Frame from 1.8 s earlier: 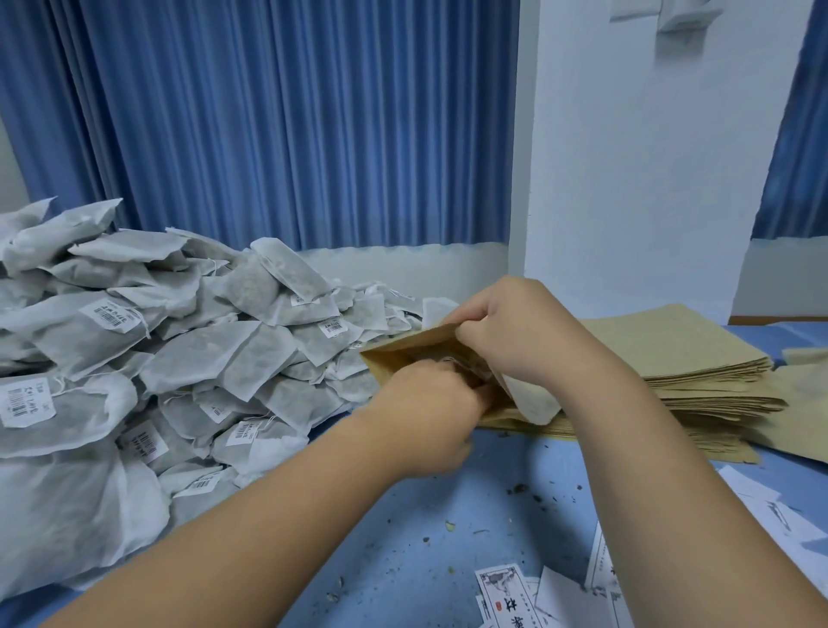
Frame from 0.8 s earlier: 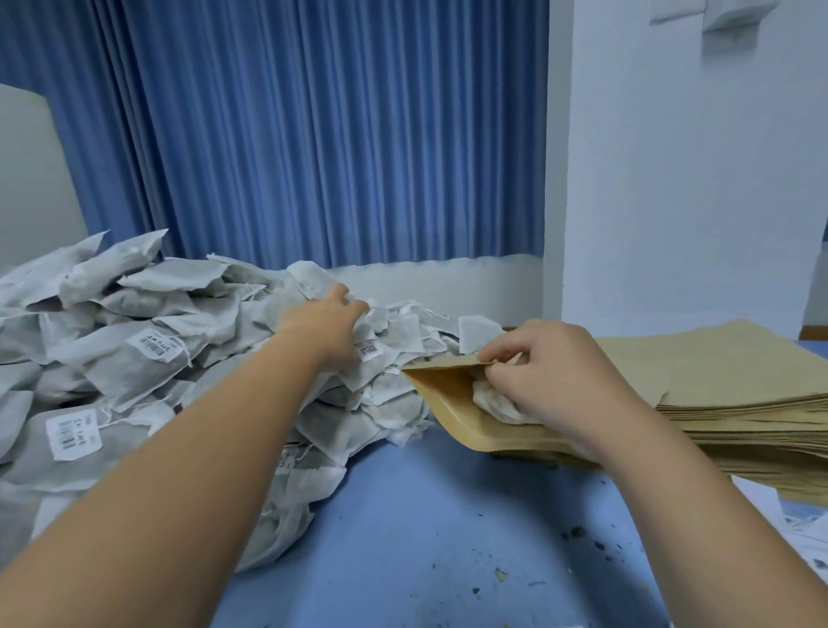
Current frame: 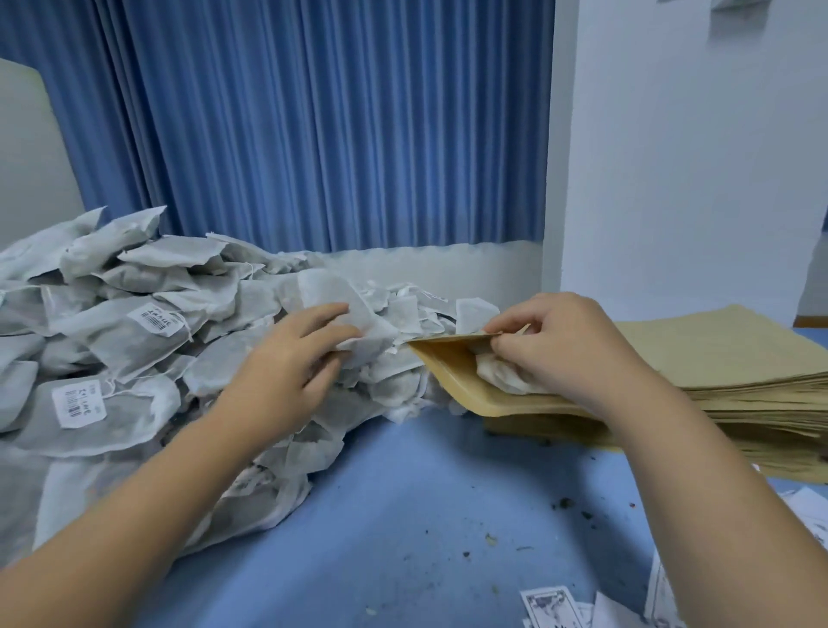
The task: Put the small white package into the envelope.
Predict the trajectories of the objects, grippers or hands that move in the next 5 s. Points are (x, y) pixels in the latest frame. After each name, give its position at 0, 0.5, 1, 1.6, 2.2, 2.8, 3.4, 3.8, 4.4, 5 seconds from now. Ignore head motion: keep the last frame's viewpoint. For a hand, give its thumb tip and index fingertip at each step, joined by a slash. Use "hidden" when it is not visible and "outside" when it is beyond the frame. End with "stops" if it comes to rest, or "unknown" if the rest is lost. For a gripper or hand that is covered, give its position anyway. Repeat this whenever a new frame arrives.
brown paper envelope: (517, 375) (530, 377) (531, 389) (568, 392) (555, 376) (525, 375) (510, 387) (516, 386) (541, 373) (533, 374)
small white sachet: (507, 373) (518, 377) (517, 386) hidden hidden (482, 363) (464, 368) (471, 368) hidden hidden
small white sachet: (344, 313) (406, 519) (404, 510) (501, 411) (531, 395) (526, 394) (505, 403) (512, 403) hidden hidden
small white sachet: (225, 360) (225, 360) (225, 360) (225, 360) (225, 360) (225, 360) (238, 370) (440, 531) (482, 397) hidden
left hand: (330, 360)/(350, 338) (403, 580)/(417, 492) (393, 539)/(418, 468) (497, 430)/(497, 381) (509, 392)/(513, 385) (372, 372)/(380, 347) (280, 360)/(279, 359) (426, 516)/(434, 477) (440, 410)/(448, 417) (505, 373)/(497, 370)
right hand: (505, 343)/(481, 341) (510, 337)/(491, 335) (502, 349)/(482, 347) (505, 343)/(487, 349) (515, 323)/(499, 332) (507, 339)/(491, 339) (489, 352)/(467, 338) (495, 348)/(472, 335) (509, 344)/(482, 332) (500, 330)/(471, 321)

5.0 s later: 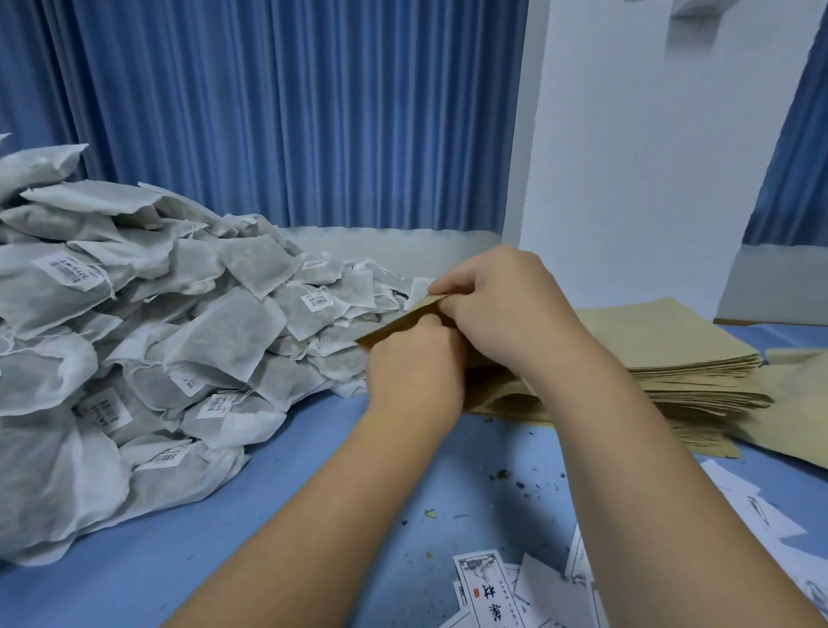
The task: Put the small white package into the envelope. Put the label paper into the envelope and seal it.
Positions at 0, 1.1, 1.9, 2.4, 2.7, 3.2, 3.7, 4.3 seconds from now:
brown paper envelope: (479, 343) (511, 342) (600, 328) (594, 354) (611, 368) (604, 361) (610, 355) (605, 339)
small white sachet: hidden (516, 376) (556, 373) (583, 372) (605, 385) (602, 388) (614, 393) hidden
white printed label paper: hidden hidden hidden (657, 497) (691, 513) (701, 533) (678, 448) hidden
left hand: (453, 344)/(446, 340) (470, 338)/(495, 321) (588, 339)/(622, 333) (539, 342)/(551, 322) (550, 356)/(560, 340) (549, 358)/(558, 338) (566, 362)/(584, 347) (584, 360)/(602, 346)
right hand: (450, 299)/(423, 289) (550, 319)/(525, 310) (616, 410)/(583, 388) (664, 439)/(590, 406) (637, 529)/(707, 562) (681, 483)/(694, 501) (689, 463)/(685, 461) (617, 405)/(598, 408)

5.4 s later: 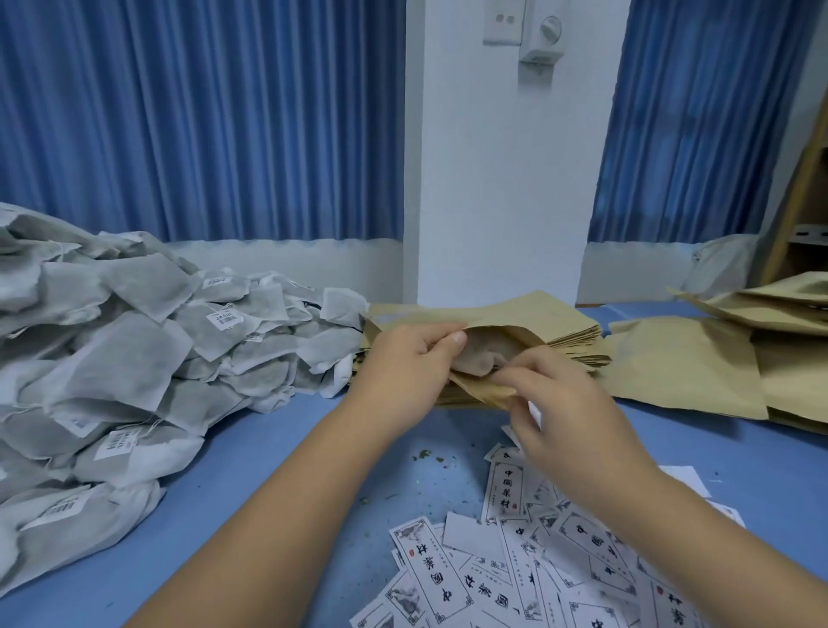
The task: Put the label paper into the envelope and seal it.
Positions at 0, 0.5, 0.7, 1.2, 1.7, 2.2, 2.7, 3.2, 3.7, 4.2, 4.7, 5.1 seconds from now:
brown paper envelope: (479, 330) (552, 315) (541, 371) (489, 581) (489, 610) (487, 588) (500, 598) (504, 618) (499, 605) (512, 608) (521, 611) (513, 591)
small white sachet: (483, 355) (480, 348) (463, 394) hidden hidden hidden hidden hidden hidden hidden hidden hidden
left hand: (455, 332)/(477, 337) (438, 327)/(462, 314) (407, 373)/(448, 354) outside/(432, 521) outside/(460, 627) outside outside outside outside outside outside outside/(341, 618)
right hand: (516, 402)/(492, 387) (538, 428)/(531, 384) (537, 431)/(507, 419) (521, 608)/(484, 599) outside (540, 588)/(532, 598) (585, 569)/(572, 562) (560, 589)/(553, 590) (542, 598)/(533, 616) (555, 617)/outside (526, 614)/outside (566, 590)/(560, 584)

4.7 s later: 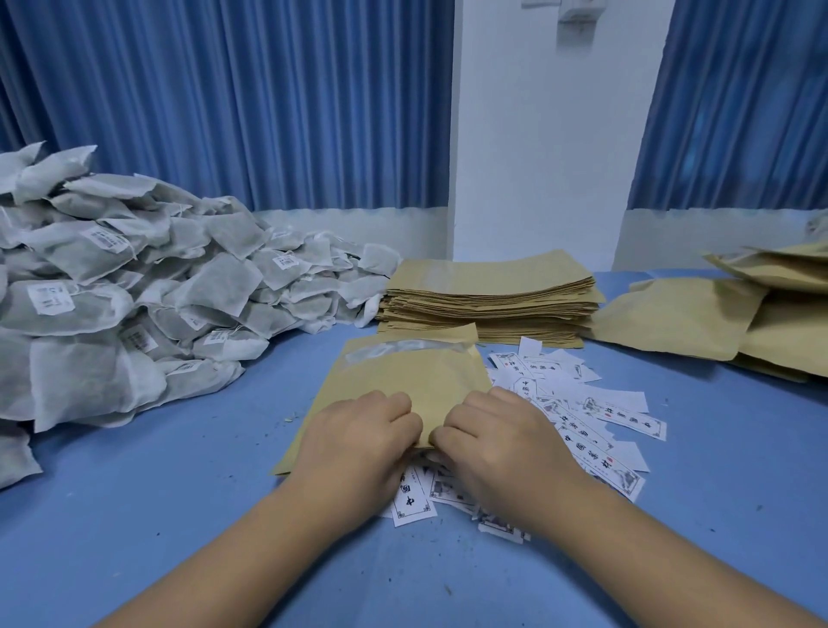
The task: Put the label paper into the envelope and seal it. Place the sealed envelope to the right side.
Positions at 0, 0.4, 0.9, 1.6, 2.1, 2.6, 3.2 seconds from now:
brown paper envelope: (404, 385) (406, 381) (408, 387) outside outside outside hidden
left hand: (402, 443)/(392, 452) (326, 438)/(335, 420) (339, 415)/(355, 403) (742, 285)/(741, 288) outside outside outside
right hand: (445, 433)/(451, 448) (468, 416)/(472, 420) (500, 438)/(470, 408) outside outside outside outside

